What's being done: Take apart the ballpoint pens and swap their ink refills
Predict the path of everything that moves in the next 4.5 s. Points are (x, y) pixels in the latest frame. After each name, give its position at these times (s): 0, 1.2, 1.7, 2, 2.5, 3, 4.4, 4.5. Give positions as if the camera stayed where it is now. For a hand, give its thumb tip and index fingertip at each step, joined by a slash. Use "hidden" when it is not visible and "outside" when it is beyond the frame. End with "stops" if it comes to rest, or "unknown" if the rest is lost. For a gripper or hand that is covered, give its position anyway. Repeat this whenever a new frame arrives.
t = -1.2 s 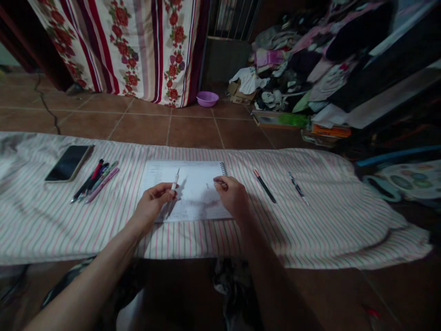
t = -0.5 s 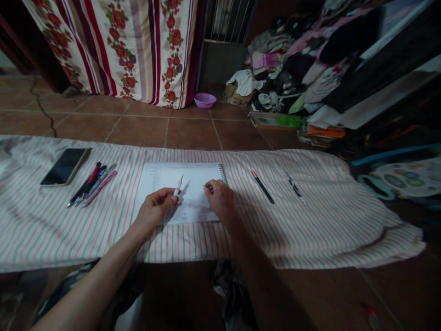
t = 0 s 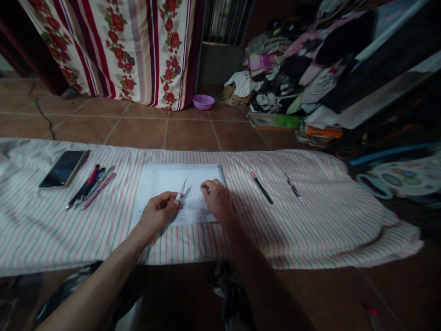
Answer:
white ballpoint pen: (180, 194) (187, 198) (188, 199) (189, 199) (187, 200) stops
left hand: (184, 202)/(183, 199) (189, 206)/(189, 205) (191, 207)/(191, 206) (191, 207)/(191, 205) (190, 206)/(191, 204) (190, 205)/(189, 203) stops
right hand: (203, 189)/(201, 189) (202, 181)/(199, 178) (202, 181)/(199, 178) (201, 181)/(198, 179) (199, 182)/(195, 180) (198, 183)/(194, 182) (195, 187)/(191, 185) (194, 187)/(190, 185)

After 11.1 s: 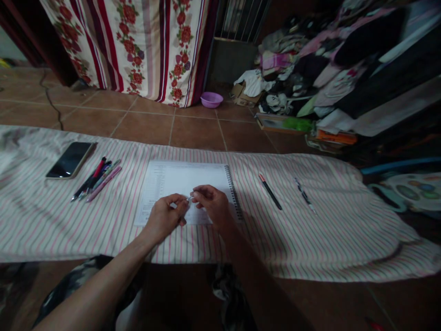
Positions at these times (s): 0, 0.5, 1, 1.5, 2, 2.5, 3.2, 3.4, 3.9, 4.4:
right hand: (193, 193)/(194, 191) (192, 195)/(191, 193) (192, 195)/(192, 187) (190, 197)/(191, 187) (213, 184)/(212, 181) (235, 191)/(228, 186) (216, 187)/(211, 185) (213, 186)/(210, 183) (203, 194)/(200, 190) (202, 193)/(196, 190)

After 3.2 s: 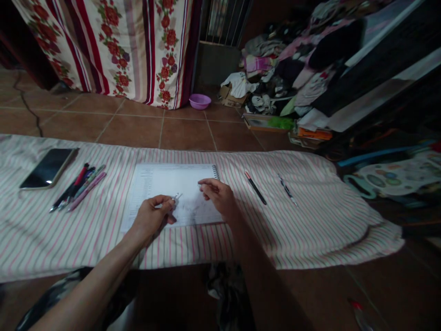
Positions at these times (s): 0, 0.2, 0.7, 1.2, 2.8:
right hand: (202, 186)/(198, 185) (199, 186)/(196, 183) (189, 194)/(187, 190) (188, 193)/(182, 191) (181, 201)/(181, 204)

